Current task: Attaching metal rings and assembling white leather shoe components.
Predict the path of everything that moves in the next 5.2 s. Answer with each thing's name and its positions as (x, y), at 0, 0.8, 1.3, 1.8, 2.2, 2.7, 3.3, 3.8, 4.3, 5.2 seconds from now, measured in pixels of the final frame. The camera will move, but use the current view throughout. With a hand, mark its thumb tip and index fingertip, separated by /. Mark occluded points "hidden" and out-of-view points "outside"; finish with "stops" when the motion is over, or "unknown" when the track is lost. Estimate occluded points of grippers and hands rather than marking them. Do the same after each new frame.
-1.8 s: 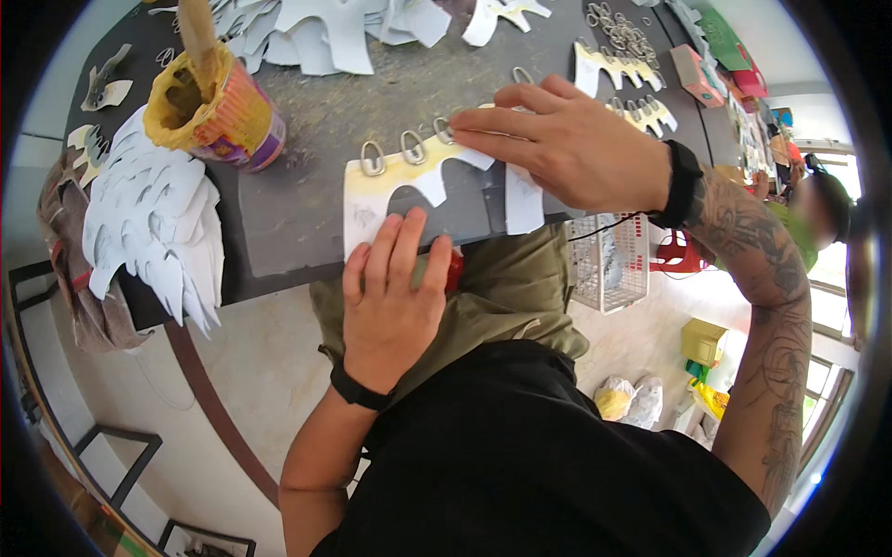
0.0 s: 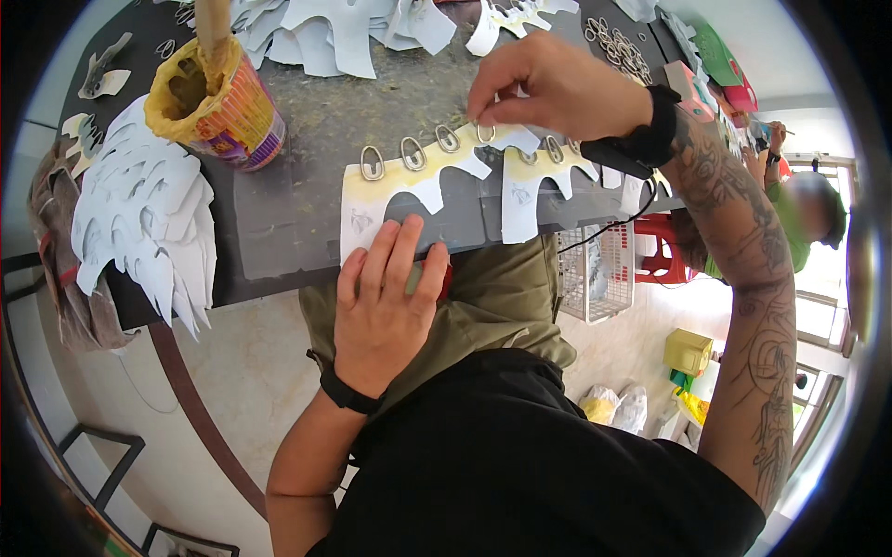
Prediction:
white leather piece with rings: (418, 170) (418, 170) (418, 170) (418, 170) (418, 170) (418, 170) (395, 169) (418, 173) (391, 133) (358, 206)
oval metal ring: (485, 130) (474, 122) (472, 121) (471, 124) (471, 124) (471, 124) (471, 124) (471, 124) (429, 118) (393, 152)
right hand: (490, 116)/(483, 109) (550, 151)/(501, 131) (542, 153)/(495, 131) (631, 156)/(633, 151) (662, 196)/(666, 203) (602, 263)/(608, 265) (515, 306)/(515, 281) (516, 301)/(509, 278) (521, 298)/(512, 275) (523, 297)/(516, 275)

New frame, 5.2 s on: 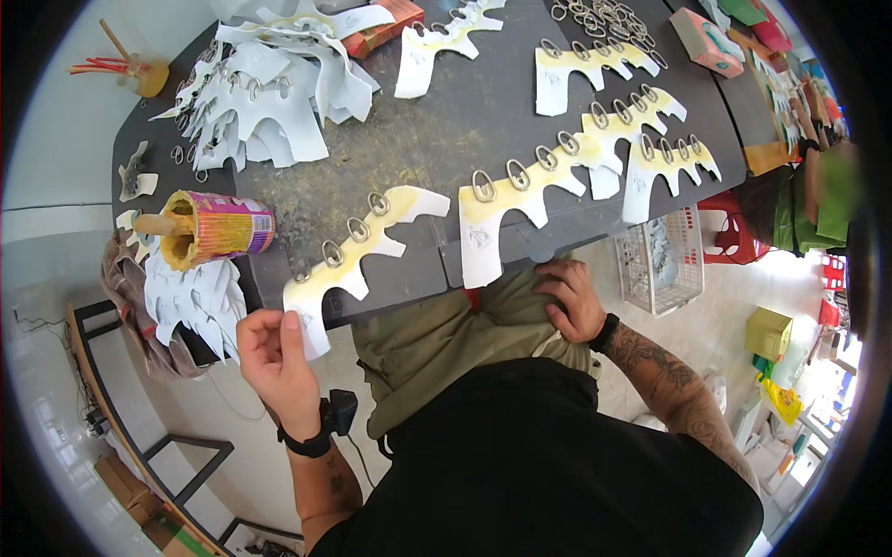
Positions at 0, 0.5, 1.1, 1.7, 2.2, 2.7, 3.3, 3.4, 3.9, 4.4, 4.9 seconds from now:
white leather piece with rings: (348, 262) (352, 256) (348, 254) (350, 254) (333, 273) (318, 315) (314, 327) (312, 330) (309, 321) (308, 321) (303, 325)
white leather piece with rings: (627, 123) (627, 123) (627, 123) (627, 123) (627, 123) (627, 123) (627, 123) (627, 123) (627, 123) (628, 118) outside
white leather piece with rings: (590, 63) (590, 63) (590, 63) (590, 63) (634, 52) (385, 148) (359, 180) stops
oval metal ring: (378, 203) (379, 200) (369, 204) (374, 201) (370, 219) hidden hidden hidden (322, 270) (319, 270) (316, 275)
left hand: (285, 313)/(278, 316) (293, 320)/(289, 323) (313, 301)/(290, 304) (305, 298)/(294, 293) (280, 320)/(271, 317) (276, 366)/(268, 363) (273, 379)/(265, 374) (268, 380)/(262, 377) stops
right hand: (552, 308)/(541, 288) (550, 307)/(540, 287) (552, 310)/(544, 291) (629, 168)/(629, 166) (554, 89)/(575, 89) (338, 245)/(342, 236) (360, 279)/(396, 262) (365, 282)/(393, 257) (660, 105)/(650, 94) (675, 89)/(666, 78) outside

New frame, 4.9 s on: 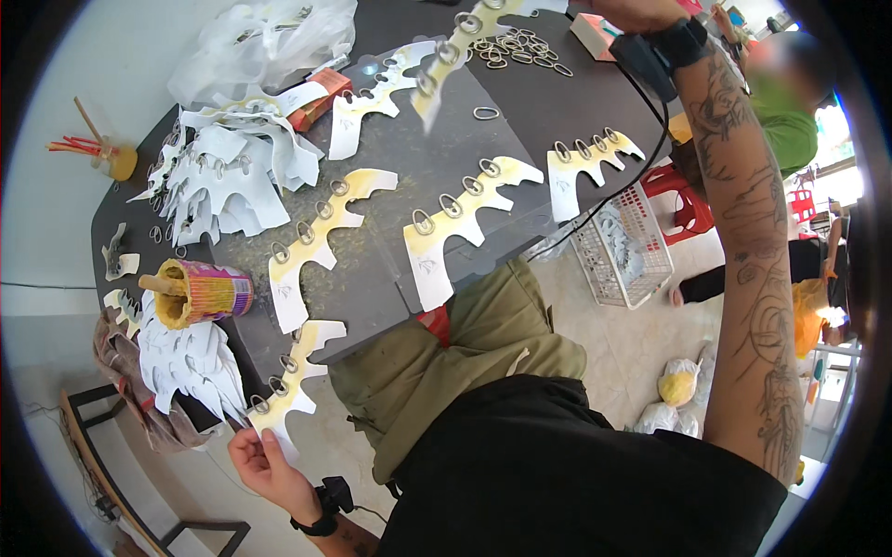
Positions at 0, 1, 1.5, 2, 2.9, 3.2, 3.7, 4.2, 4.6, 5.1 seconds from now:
white leather piece with rings: (293, 380) (296, 378) (297, 380) (294, 381) (291, 380) (293, 387) (284, 414) (379, 246) (441, 157) (446, 179)
white leather piece with rings: (463, 214) (467, 214) (527, 122) (537, 122) stops
white leather piece with rings: (471, 33) (512, 83) stops
white leather piece with rings: (590, 157) (590, 157) (590, 157) (595, 158) (587, 162) (582, 155) (585, 124) (572, 156) stops
oval metal ring: (297, 331) (300, 327) (300, 329) (297, 329) (299, 325) (299, 329) (331, 254) (373, 175) (407, 119) (405, 124)
left hand: (263, 431)/(257, 430) (263, 428)/(258, 427) (266, 429)/(261, 429) (266, 427)/(261, 425) (257, 426)/(249, 424) (261, 434)/(251, 431) (236, 449)/(221, 444) (288, 264)/(261, 232) (409, 189)/(402, 190) (432, 348)/(436, 344)
right hand: outside (532, 164)/(538, 155) (585, 100)/(587, 100) (634, 137)/(635, 131) (633, 153)/(642, 143) (629, 95)/(617, 79) (625, 96)/(617, 90) (642, 198)/(639, 195) (575, 310)/(583, 311) (557, 305)/(557, 303)

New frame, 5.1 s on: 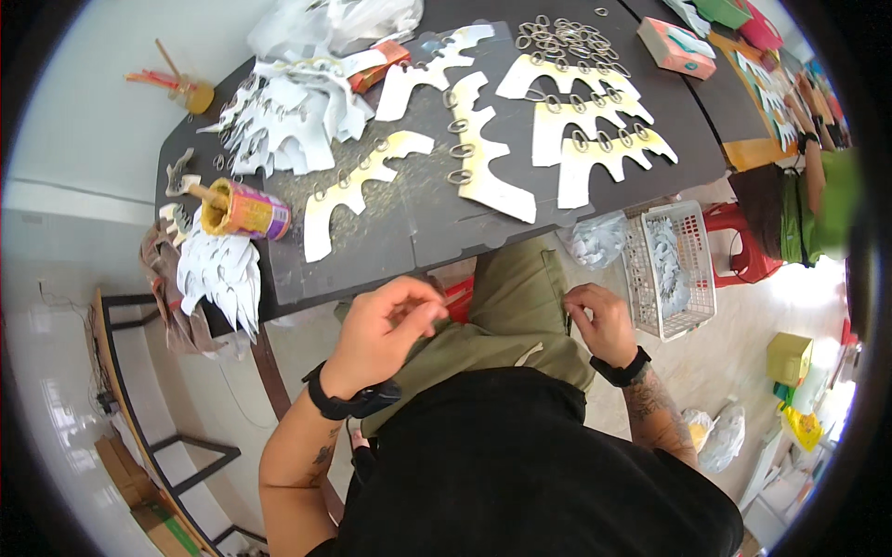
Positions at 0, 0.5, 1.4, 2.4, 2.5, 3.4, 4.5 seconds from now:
left hand: (431, 306)/(436, 304) (347, 338)/(349, 338) (354, 354)/(357, 354) (353, 356)/(356, 356) (353, 356)/(356, 357) (356, 354)/(354, 352) (429, 149)/(453, 111)
right hand: (574, 305)/(575, 303) (548, 202)/(566, 200) (475, 82)/(483, 77) (465, 91)/(464, 94) (464, 90)/(464, 93) (468, 81)/(468, 82) (516, 122)/(485, 102)

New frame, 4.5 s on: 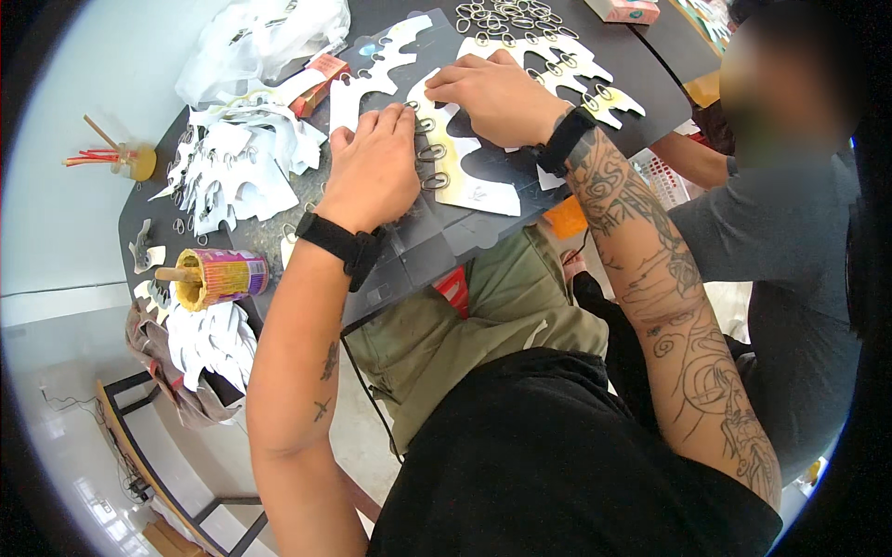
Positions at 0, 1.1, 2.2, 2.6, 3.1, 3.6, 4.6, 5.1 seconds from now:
white leather piece with rings: (447, 153) (446, 149) (442, 136) stops
left hand: (390, 158)/(405, 112) (392, 146)/(409, 111) (464, 122)/(455, 110) (380, 111)/(382, 90) (180, 344)/(164, 335) (305, 419)/(303, 416) (376, 277)/(371, 275) (369, 224)/(362, 220)
right hand: (472, 108)/(435, 94) (464, 79)/(431, 65) (449, 2)/outside (500, 15)/(476, 15) (464, 283)/(474, 278) (412, 268)/(402, 273) (453, 313)/(458, 308) (459, 345)/(446, 325)

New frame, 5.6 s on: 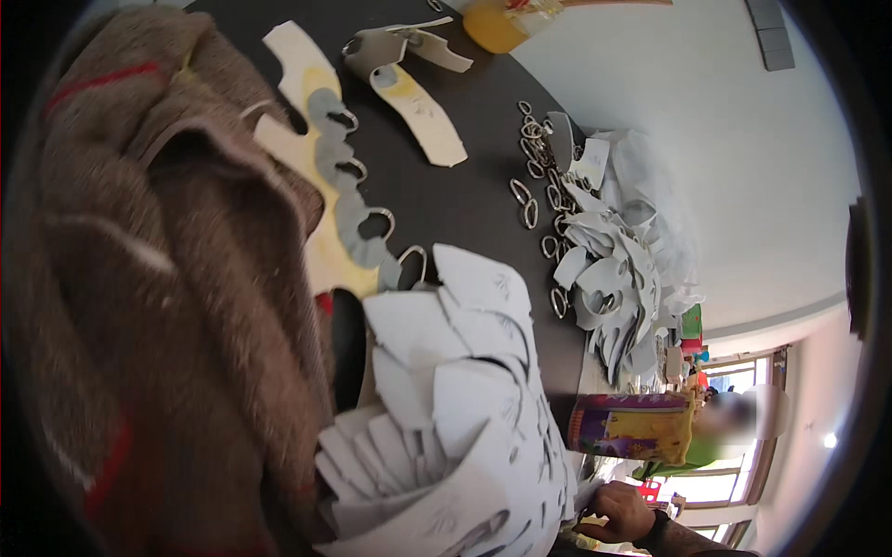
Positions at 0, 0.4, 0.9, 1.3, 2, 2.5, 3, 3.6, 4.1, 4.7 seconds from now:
white leather piece with rings: (632, 427) (632, 427) (632, 427) (632, 427) (632, 427) (632, 427) (632, 427) (632, 427) (632, 427) (618, 456)
crumpled white tissue: hidden hidden (280, 482) (563, 511) (580, 527) (589, 447) hidden hidden hidden hidden
left hand: (377, 369)/(371, 356) (341, 410)/(333, 396) (270, 509)/(254, 497) (590, 556)/(625, 452) (566, 525)/(567, 519) (550, 522)/(552, 514) (558, 532)/(548, 533) (559, 531)/(559, 509) (582, 469)/(589, 456) (570, 513)/(559, 527)
right hand: (574, 530)/(595, 516) (569, 528)/(590, 514) (579, 529)/(581, 526) (535, 518)/(546, 516) (590, 538)/(597, 521) (590, 451)/(589, 449) (554, 473)/(561, 477) (568, 519)/(575, 512) (578, 544)/(589, 536) (601, 525)/(616, 516)

